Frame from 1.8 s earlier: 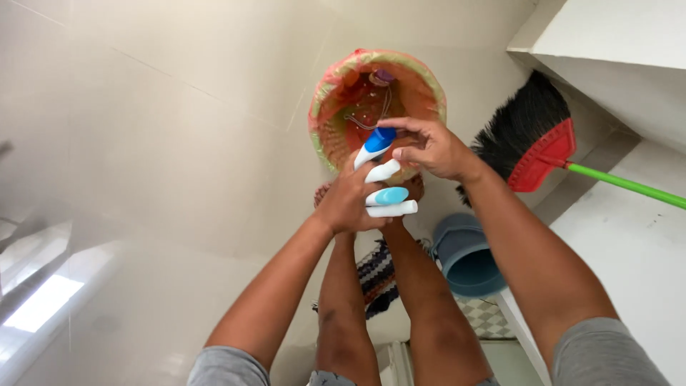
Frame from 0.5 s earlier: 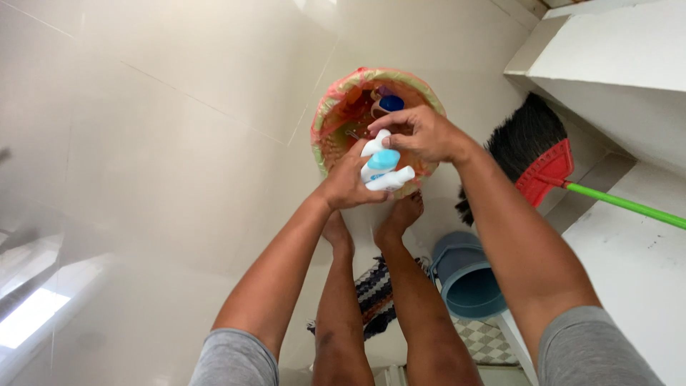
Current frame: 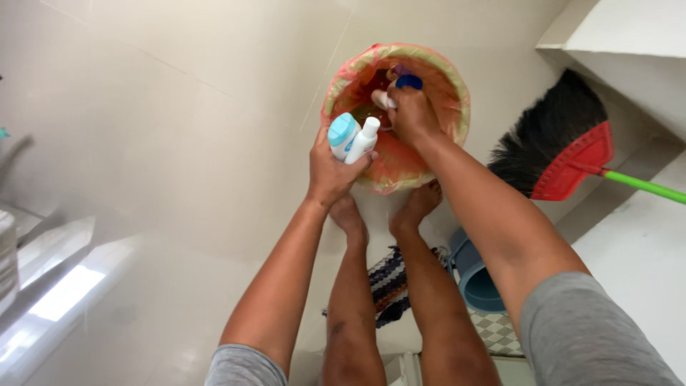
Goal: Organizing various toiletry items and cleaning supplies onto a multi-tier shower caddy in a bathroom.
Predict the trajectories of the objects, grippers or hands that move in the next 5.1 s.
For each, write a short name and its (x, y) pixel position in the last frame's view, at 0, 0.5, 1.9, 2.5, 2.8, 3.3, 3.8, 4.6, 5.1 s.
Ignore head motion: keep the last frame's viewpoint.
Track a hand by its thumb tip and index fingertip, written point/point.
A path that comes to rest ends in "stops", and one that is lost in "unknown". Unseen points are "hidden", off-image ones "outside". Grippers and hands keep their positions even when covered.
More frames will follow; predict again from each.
small white bottle: (383, 100) (385, 83) (385, 83) (385, 83) (385, 83) hidden hidden hidden hidden
white bottle with turquoise cap: (342, 135) (358, 129) (369, 110) (369, 98) (369, 98) (369, 98) hidden hidden hidden
slim white bottle with white cap: (363, 142) (380, 138) (393, 111) (393, 111) (393, 111) (393, 111) hidden hidden hidden
left hand: (375, 153)/(350, 124) (386, 154)/(370, 132) (371, 125)/(361, 110) (370, 134)/(358, 115) (373, 227)/(364, 237) outside/(456, 361) outside outside outside
right hand: (388, 105)/(388, 101) (397, 127)/(392, 104) (439, 131)/(439, 121) (458, 171)/(461, 164) (494, 263)/(497, 278) outside outside outside outside

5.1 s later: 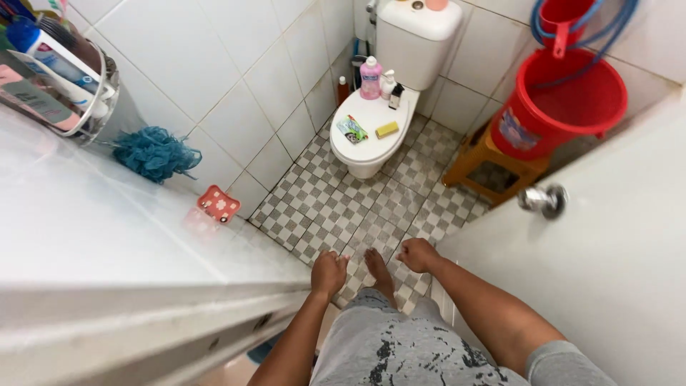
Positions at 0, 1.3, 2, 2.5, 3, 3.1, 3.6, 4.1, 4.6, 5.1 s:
pink SoSoft detergent bottle: (370, 79) (370, 79) (352, 72) (302, 62) (219, 81) (209, 74) (179, 38) (171, 60) (177, 64) (177, 66)
left hand: (347, 256)/(339, 265) (362, 100)/(352, 92) (354, 66)/(343, 62) (301, 33)/(283, 32) outside outside outside outside outside outside
right hand: (397, 257)/(408, 257) (401, 90)/(405, 83) (391, 73)/(393, 62) (309, 65)/(282, 53) (219, 69)/(186, 53) (208, 61)/(176, 42) (169, 20)/(136, 3) (160, 44)/(128, 33) (163, 46)/(136, 37) (164, 49)/(137, 41)

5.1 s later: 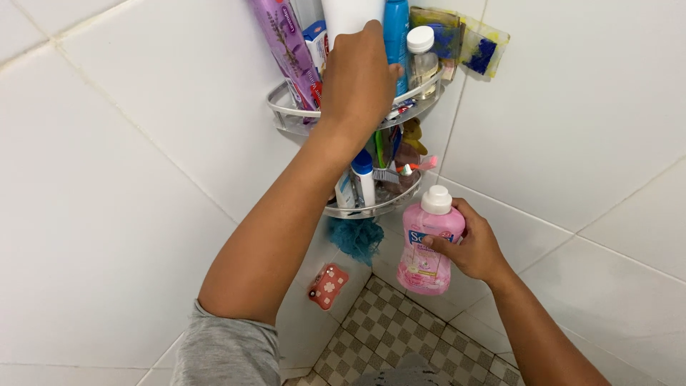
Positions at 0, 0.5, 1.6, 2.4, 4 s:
blue bottle with white cap: (396, 43) (379, 56) stops
long purple lavender package: (289, 51) (289, 51) (303, 43) (372, 40) (382, 43)
left hand: (398, 65)/(379, 55) (350, 122)/(345, 119) (306, 55)/(284, 27) (378, 57)/(352, 38) (366, 56)/(361, 59)

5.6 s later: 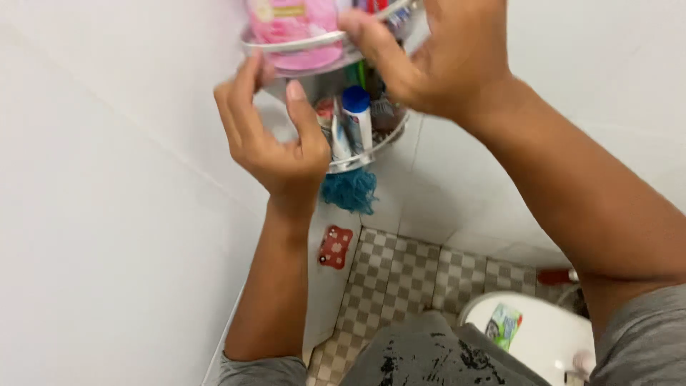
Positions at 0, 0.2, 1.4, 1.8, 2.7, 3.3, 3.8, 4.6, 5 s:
white pump bottle: hidden hidden (590, 362) (602, 355) (359, 147) (288, 101) (288, 105) (301, 97) (307, 99)
left hand: (287, 87)/(258, 53) (396, 178)/(399, 173) (498, 353)/(484, 353) (487, 329)/(480, 330) (316, 154)/(299, 127) (322, 151)/(309, 132) (321, 153)/(302, 133) (323, 154)/(308, 148) (322, 151)/(314, 152)
right hand: (375, 33)/outside (432, 177)/(439, 157) (596, 374)/(602, 368) (604, 361)/(604, 352) (417, 152)/(413, 149) (329, 115)/(319, 107) (306, 101)/(285, 90) (308, 81)/(305, 70) (426, 220)/(422, 187)

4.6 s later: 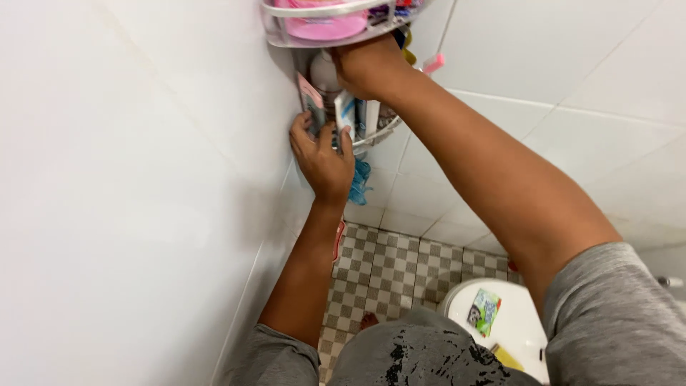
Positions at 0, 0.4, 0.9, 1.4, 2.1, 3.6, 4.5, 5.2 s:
left hand: (348, 131)/(333, 125) (346, 129)/(337, 130) (364, 127)/(350, 139) (344, 129)/(317, 123) (319, 135)/(302, 120) (405, 202)/(397, 194) (476, 315)/(466, 296) (481, 309)/(481, 303)
right hand: (336, 55)/(332, 45) (461, 191)/(456, 159) (504, 309)/(503, 305) (404, 177)/(402, 156) (353, 137)/(366, 123) (447, 238)/(450, 226) (558, 364)/(571, 363) (587, 348)/(599, 346)

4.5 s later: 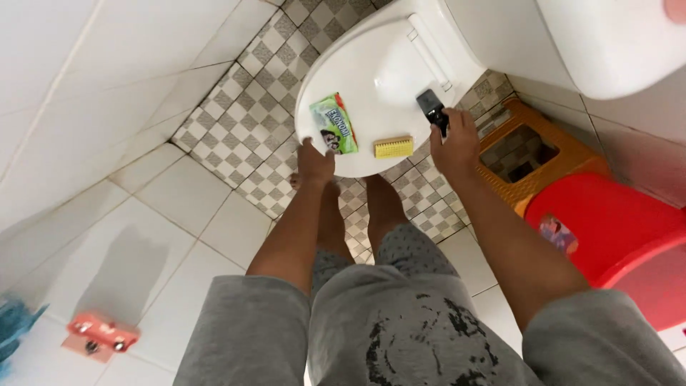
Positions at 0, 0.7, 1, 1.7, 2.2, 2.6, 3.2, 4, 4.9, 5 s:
green Ekonomi soap sachet: (334, 124) (341, 137) (278, 176) hidden hidden hidden hidden hidden hidden hidden
left hand: (330, 152)/(306, 138) (330, 137)/(325, 127) (266, 191)/(266, 180) unknown
right hand: (434, 128)/(446, 111) (433, 124)/(446, 107) (317, 192)/(301, 154) unknown

